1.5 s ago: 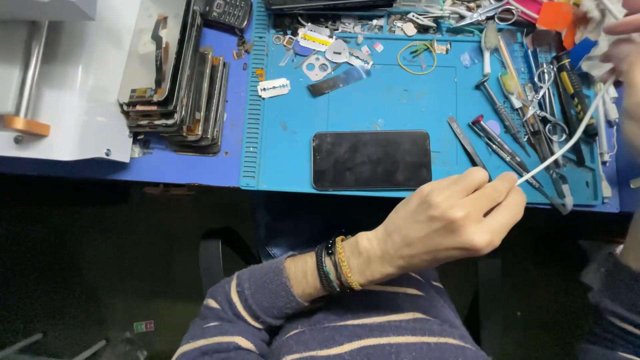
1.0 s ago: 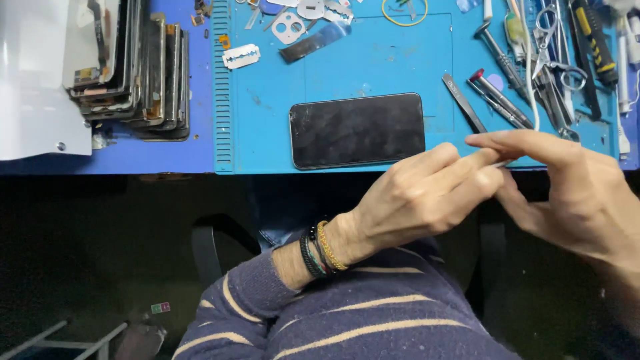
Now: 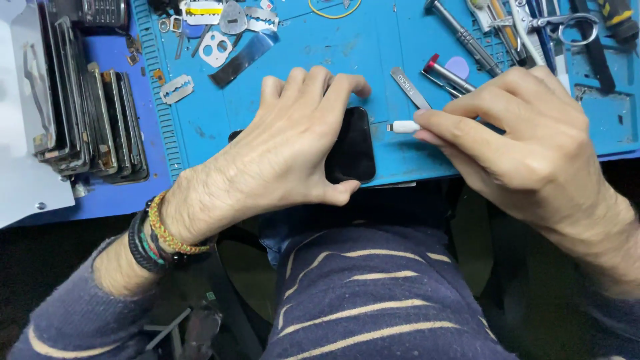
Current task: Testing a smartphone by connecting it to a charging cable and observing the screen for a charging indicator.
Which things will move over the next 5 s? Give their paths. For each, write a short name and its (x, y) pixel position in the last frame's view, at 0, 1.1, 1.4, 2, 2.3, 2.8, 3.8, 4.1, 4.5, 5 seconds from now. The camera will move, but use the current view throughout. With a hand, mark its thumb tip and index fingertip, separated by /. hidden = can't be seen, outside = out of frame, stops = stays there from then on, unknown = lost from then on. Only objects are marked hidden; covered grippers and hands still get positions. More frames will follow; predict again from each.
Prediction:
black smartphone with cracked screen: (325, 153) (326, 156) (328, 158) (325, 158) (323, 156) (324, 156) (309, 157) (311, 153) stops
white charging cable: (405, 127) (397, 145) (394, 148) (386, 144) (383, 145) (386, 145) (382, 143) (383, 139) (378, 134) (385, 134)
left hand: (350, 189)/(362, 91) (357, 198)/(382, 79) (362, 203)/(385, 87) (359, 191)/(359, 101) (359, 188)/(356, 102) (335, 201)/(350, 75) (252, 215)/(179, 132) (250, 219)/(192, 141) (252, 215)/(212, 139) (252, 214)/(210, 147)
right hand: (428, 141)/(424, 118) (414, 144)/(425, 130) (409, 150)/(415, 137) (400, 142)/(403, 134) (396, 142)/(401, 133) (399, 143)/(402, 135) (396, 139)/(398, 134) (394, 138)/(396, 130) (388, 133)/(389, 128) (398, 132)/(398, 130)

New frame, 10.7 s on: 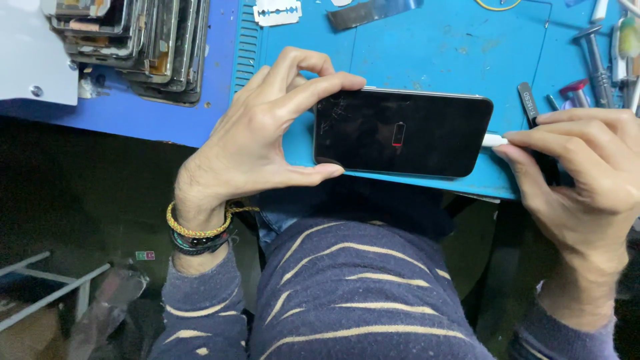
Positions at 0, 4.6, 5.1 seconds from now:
white charging cable: (494, 141) (524, 134) (524, 134)
left hand: (335, 174)/(359, 85) (343, 169)/(367, 73) (344, 170)/(369, 74)

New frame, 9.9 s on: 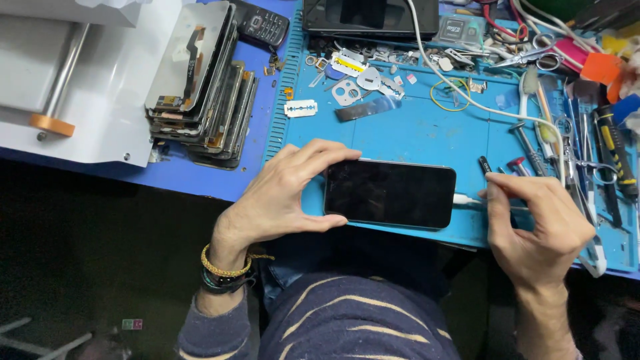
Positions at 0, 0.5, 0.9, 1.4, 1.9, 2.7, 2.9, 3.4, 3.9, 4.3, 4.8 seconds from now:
right hand: (494, 179)/(496, 179) (494, 182)/(497, 181) (494, 180)/(497, 182) (498, 189)/(497, 185) (501, 193)/(496, 185) (503, 197)/(498, 188) (498, 184)/(498, 182) (493, 187)/(497, 178) (494, 185)/(498, 176) (495, 186)/(498, 177) (442, 210)/(476, 169)

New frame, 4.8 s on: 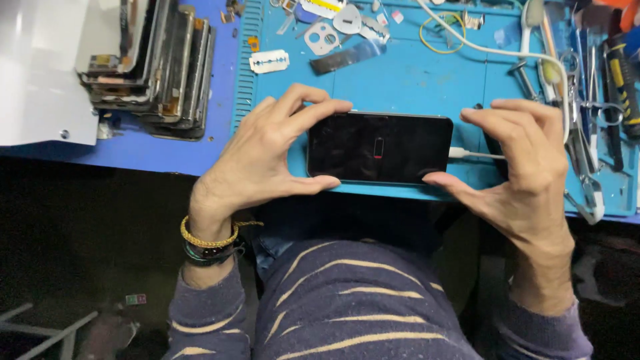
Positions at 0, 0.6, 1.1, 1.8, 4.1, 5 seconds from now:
black smartphone with cracked screen: (379, 148) (381, 147) (378, 144) (374, 150) (369, 153) (457, 174)
left hand: (330, 186)/(345, 108) (330, 188)/(344, 107) (332, 187)/(332, 84) (331, 189)/(322, 70) (318, 193)/(296, 100) (290, 187)/(274, 136)
right hand: (433, 167)/(469, 116) (496, 143)/(489, 137) (493, 143)/(487, 138) (477, 133)/(477, 131) (404, 239)/(416, 161) (323, 199)/(340, 133)

